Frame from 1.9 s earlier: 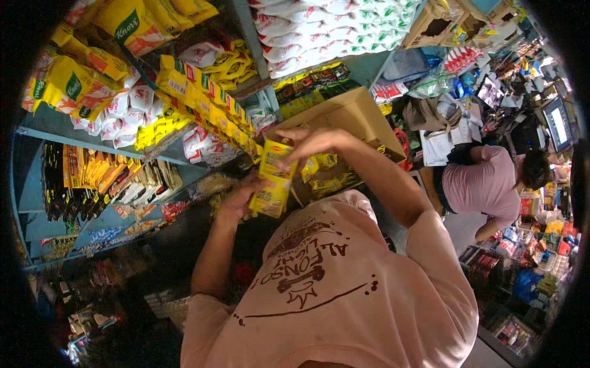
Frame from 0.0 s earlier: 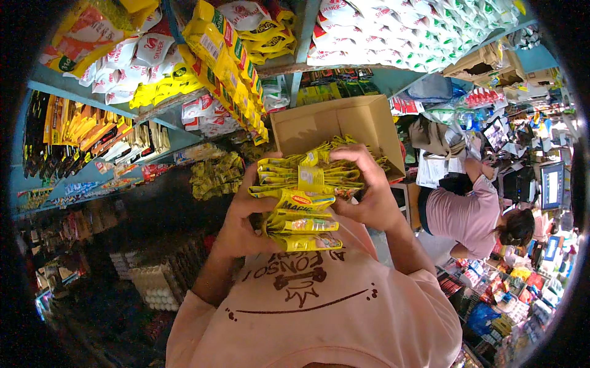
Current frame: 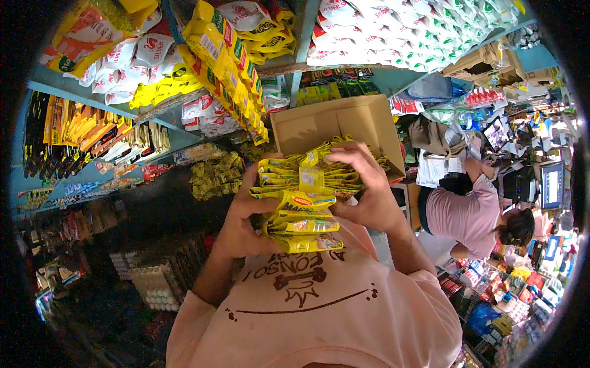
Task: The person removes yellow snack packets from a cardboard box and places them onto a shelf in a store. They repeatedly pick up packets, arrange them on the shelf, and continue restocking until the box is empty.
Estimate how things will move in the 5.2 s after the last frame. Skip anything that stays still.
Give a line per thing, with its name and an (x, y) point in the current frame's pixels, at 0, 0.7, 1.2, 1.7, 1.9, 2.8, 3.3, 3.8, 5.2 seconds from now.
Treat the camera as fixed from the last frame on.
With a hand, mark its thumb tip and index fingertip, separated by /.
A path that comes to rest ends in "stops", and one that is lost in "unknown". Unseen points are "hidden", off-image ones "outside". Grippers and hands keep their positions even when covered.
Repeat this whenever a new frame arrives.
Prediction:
bunch of yellow sachet bundles: (302, 191) (306, 141) (400, 116) hidden hidden hidden hidden hidden hidden
left hand: (292, 247)/(289, 207) (261, 159)/(274, 135) (321, 74)/(381, 83) unknown
right hand: (329, 202)/(332, 159) (340, 151)/(356, 133) (435, 204)/(445, 135) unknown

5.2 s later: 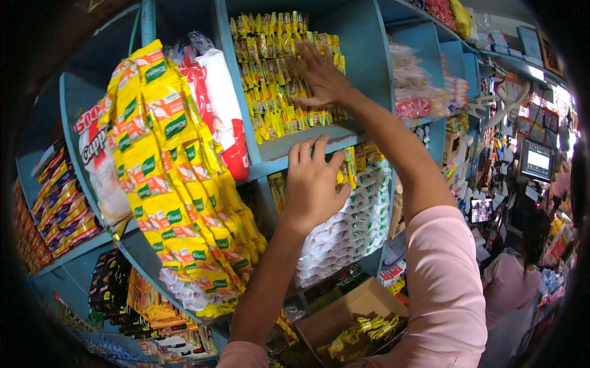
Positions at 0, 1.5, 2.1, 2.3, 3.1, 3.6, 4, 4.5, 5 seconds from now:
yellow Magic Sarap sachet bundle: (361, 329) (361, 329) (350, 332) (357, 328) (334, 328) (342, 316) stops
left hand: (346, 184)/(343, 153) (342, 183)/(339, 153) (337, 343)/(335, 332) (351, 346)/(350, 333) (323, 313)/(335, 311) (332, 316)/(322, 310) (326, 317)/(319, 313) (326, 319)/(311, 309) (339, 324)/(322, 309)
right hand: (294, 98)/(286, 56) (284, 128)/(258, 125) (376, 323)/(374, 315) (369, 329)/(362, 315) (342, 340)/(348, 329) (353, 319)/(362, 304) (346, 323)/(361, 304) (361, 313)/(359, 306) (366, 303)/(366, 303)

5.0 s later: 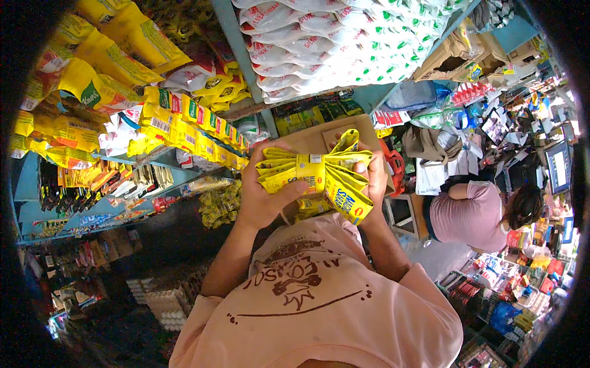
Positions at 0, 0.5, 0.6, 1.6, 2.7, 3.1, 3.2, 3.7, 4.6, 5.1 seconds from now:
yellow Magic Sarap sachet bundle: (312, 173) (307, 167) (306, 167) (305, 210) (294, 171) (283, 213) (280, 230) (282, 250) hidden hidden
yellow Magic Sarap sachet bundle: hidden hidden hidden (308, 179) (334, 156) (306, 178) (302, 192) (296, 223) (300, 226) (302, 223)
left hand: (306, 183)/(286, 149) (298, 178)/(277, 148) (299, 181)/(278, 148) (294, 198)/(293, 194) (283, 155)/(270, 150) (306, 203)/(307, 175) (306, 216)/(304, 198) (296, 239)/(285, 220) (295, 237)/(291, 219) (303, 232)/(296, 212)
right hand: (353, 158)/(351, 155) (347, 168)/(360, 157) (344, 164)/(353, 158) (321, 238)/(311, 201) (332, 179)/(331, 160) (310, 191)/(322, 142) (303, 211)/(307, 165) (312, 216)/(309, 207) (308, 226)/(315, 213) (309, 222)/(315, 209)

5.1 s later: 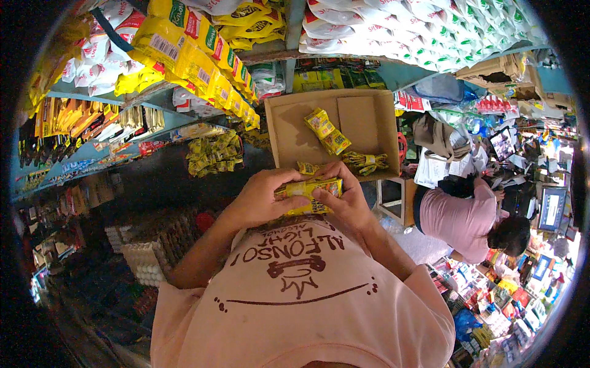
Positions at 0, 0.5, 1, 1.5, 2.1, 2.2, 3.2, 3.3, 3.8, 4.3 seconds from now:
yellow Magic Sarap sachet bundle: hidden (278, 213) (271, 142) (329, 114) hidden hidden hidden hidden hidden hidden
yellow Magic Sarap sachet bundle: (309, 195) (307, 185) (267, 122) (326, 94) hidden hidden hidden hidden hidden hidden
yellow Magic Sarap sachet bundle: (327, 132) (327, 132) (319, 119) (381, 109) hidden hidden hidden hidden hidden hidden
left hand: (308, 205)/(302, 180) (300, 209)/(296, 182) (273, 152)/(271, 132) (322, 99)/(334, 95) unknown
right hand: (315, 193)/(323, 180) (316, 169)/(319, 162) (318, 134)/(330, 115) (360, 105)/(351, 100) unknown

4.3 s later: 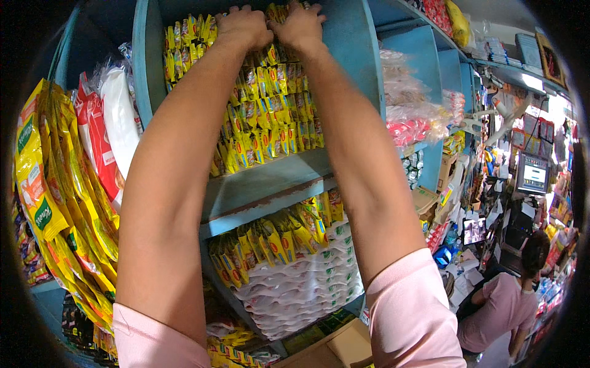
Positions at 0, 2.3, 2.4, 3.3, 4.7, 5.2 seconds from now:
left hand: (264, 30)/(253, 15) outside outside outside outside outside

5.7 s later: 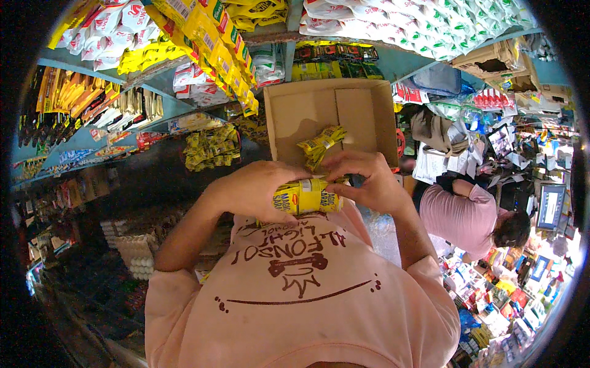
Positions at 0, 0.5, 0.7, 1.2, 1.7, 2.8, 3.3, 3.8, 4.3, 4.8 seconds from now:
left hand: (291, 223)/(309, 178) (290, 219)/(306, 179) (289, 219)/(306, 179) (284, 219)/(297, 174) (273, 194)/(276, 180) (275, 191)/(272, 185) (275, 194)/(274, 192) (277, 190)/(271, 188) (284, 181)/(279, 179) (279, 182)/(283, 179)
right hand: (331, 190)/(331, 177) (326, 197)/(324, 180) (329, 193)/(323, 176) (336, 194)/(338, 181) (328, 214)/(325, 181) (319, 215)/(316, 185) stops

